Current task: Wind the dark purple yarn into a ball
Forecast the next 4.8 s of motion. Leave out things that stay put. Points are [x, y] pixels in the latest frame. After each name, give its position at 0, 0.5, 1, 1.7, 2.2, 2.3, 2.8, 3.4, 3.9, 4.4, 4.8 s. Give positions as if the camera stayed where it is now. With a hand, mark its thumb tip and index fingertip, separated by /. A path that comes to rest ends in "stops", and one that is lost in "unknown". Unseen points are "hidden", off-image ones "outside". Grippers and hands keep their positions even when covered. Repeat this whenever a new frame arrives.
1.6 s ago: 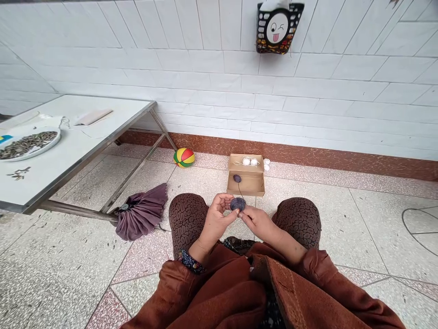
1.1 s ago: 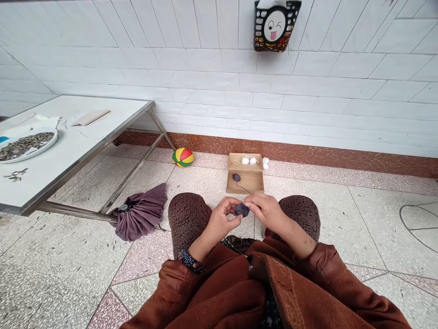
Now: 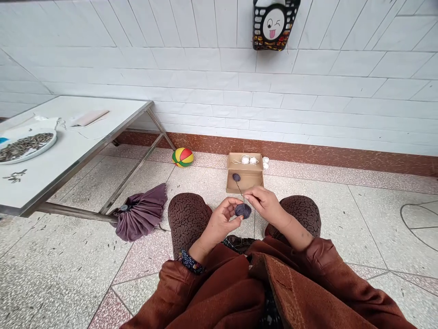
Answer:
dark purple yarn ball: [243, 211] [232, 199] [242, 211] [236, 204] [239, 208] [236, 204] [242, 209] [234, 203] [236, 204] [240, 210] [230, 203]
left hand: [244, 218]/[242, 206] [233, 203]/[228, 196] [244, 216]/[242, 206] [240, 209]/[235, 200] [240, 214]/[239, 202] [237, 210]/[235, 199] [244, 217]/[240, 206] [238, 208]/[233, 199] [237, 208]/[236, 198] [243, 215]/[238, 199] [232, 206]/[227, 198]
right hand: [245, 196]/[243, 200] [238, 218]/[237, 221] [245, 202]/[242, 205] [241, 220]/[240, 224] [245, 208]/[243, 212] [242, 212]/[243, 217] [244, 201]/[242, 205] [238, 222]/[238, 225] [241, 211]/[239, 214] [242, 205]/[240, 207] [236, 219]/[236, 222]

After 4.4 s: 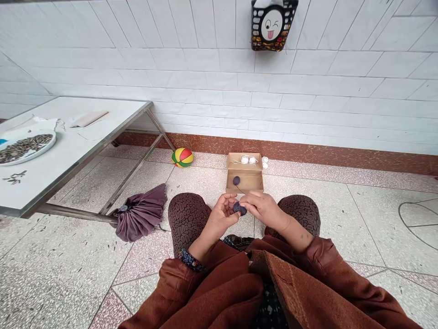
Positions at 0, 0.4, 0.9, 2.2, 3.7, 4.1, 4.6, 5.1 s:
dark purple yarn ball: [240, 209] [230, 202] [243, 216] [232, 204] [229, 202] [240, 214] [229, 203] [242, 214]
left hand: [242, 214]/[237, 198] [232, 206]/[227, 197] [244, 223]/[240, 201] [235, 209]/[230, 202] [231, 205]/[227, 198] [243, 220]/[242, 209] [230, 205]/[228, 200] [244, 219]/[243, 203]
right hand: [242, 204]/[239, 207] [236, 218]/[236, 221] [243, 202]/[241, 206] [238, 223]/[236, 225] [237, 226]/[235, 229] [243, 205]/[241, 207] [236, 224]/[236, 227] [246, 201]/[244, 205]

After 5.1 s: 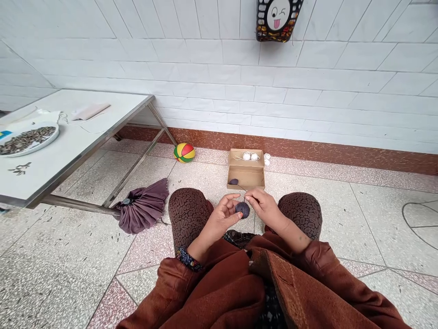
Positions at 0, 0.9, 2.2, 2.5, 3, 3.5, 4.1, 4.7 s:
dark purple yarn ball: [242, 210] [234, 203] [238, 210] [242, 210] [238, 208] [232, 199] [235, 177] [240, 176]
left hand: [244, 215]/[243, 199] [239, 209]/[235, 198] [241, 209]/[239, 205] [242, 212]/[243, 202] [238, 210]/[238, 202] [237, 206]/[232, 197] [237, 180]/[230, 173] [241, 180]/[237, 171]
right hand: [246, 197]/[244, 201] [240, 217]/[239, 220] [243, 202]/[240, 206] [246, 200]/[244, 204] [242, 209]/[241, 214] [240, 204]/[237, 207] [238, 195]/[237, 199] [243, 179]/[242, 184]

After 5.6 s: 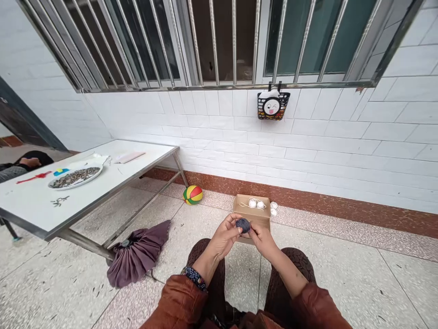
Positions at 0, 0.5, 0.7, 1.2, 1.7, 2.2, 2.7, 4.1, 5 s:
dark purple yarn ball: [243, 225] [249, 197] [252, 197] [244, 194] [251, 204] [244, 200] [240, 194] [247, 203] [244, 201]
left hand: [243, 229]/[240, 219] [252, 201]/[248, 194] [254, 201]/[251, 193] [246, 197]/[241, 190] [252, 209]/[251, 200] [247, 205]/[242, 197] [242, 198]/[237, 192] [249, 210]/[246, 200] [246, 207]/[242, 199]
right hand: [247, 227]/[245, 233] [249, 206]/[248, 210] [255, 187]/[253, 191] [249, 204]/[249, 208] [254, 194]/[253, 199] [245, 202]/[245, 208] [246, 203]/[247, 207] [249, 195]/[248, 199] [249, 194]/[248, 199]

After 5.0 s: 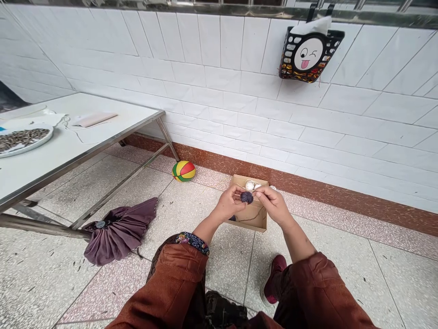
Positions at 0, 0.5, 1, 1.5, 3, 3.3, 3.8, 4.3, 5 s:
dark purple yarn ball: [246, 197] [242, 191] [250, 203] [240, 191] [252, 200] [243, 191] [251, 203] [239, 190] [248, 198]
left hand: [249, 205]/[244, 194] [245, 196]/[240, 184] [251, 211]/[251, 193] [244, 196]/[238, 183] [252, 208]/[248, 186] [246, 198]/[239, 182] [251, 212]/[252, 188] [242, 195]/[236, 181] [248, 204]/[250, 192]
right hand: [256, 193]/[254, 197] [242, 204]/[242, 209] [258, 194]/[256, 199] [241, 205]/[242, 212] [255, 192]/[253, 197] [243, 206]/[242, 211] [257, 191]/[256, 195] [241, 209]/[241, 216] [251, 194]/[253, 202]

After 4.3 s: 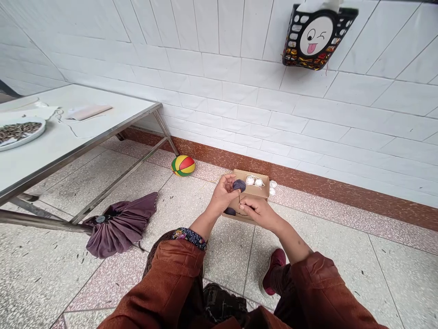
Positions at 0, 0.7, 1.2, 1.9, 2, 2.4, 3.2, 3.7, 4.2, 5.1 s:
dark purple yarn ball: [239, 186] [247, 194] [237, 186] [242, 189] [241, 188] [250, 199] [241, 188] [248, 196] [243, 194] [236, 189]
left hand: [242, 191]/[236, 177] [247, 201]/[250, 188] [241, 192]/[237, 177] [245, 194]/[242, 184] [244, 192]/[240, 182] [252, 204]/[250, 194] [244, 193]/[238, 182] [247, 202]/[246, 191] [248, 203]/[244, 192] [239, 195]/[235, 185]
right hand: [240, 205]/[240, 213] [251, 190]/[253, 198] [243, 201]/[241, 207] [245, 197]/[243, 200] [242, 200]/[241, 204] [256, 188]/[255, 194] [241, 205]/[242, 211] [250, 190]/[250, 196] [249, 197]/[247, 201] [241, 204]/[240, 209]

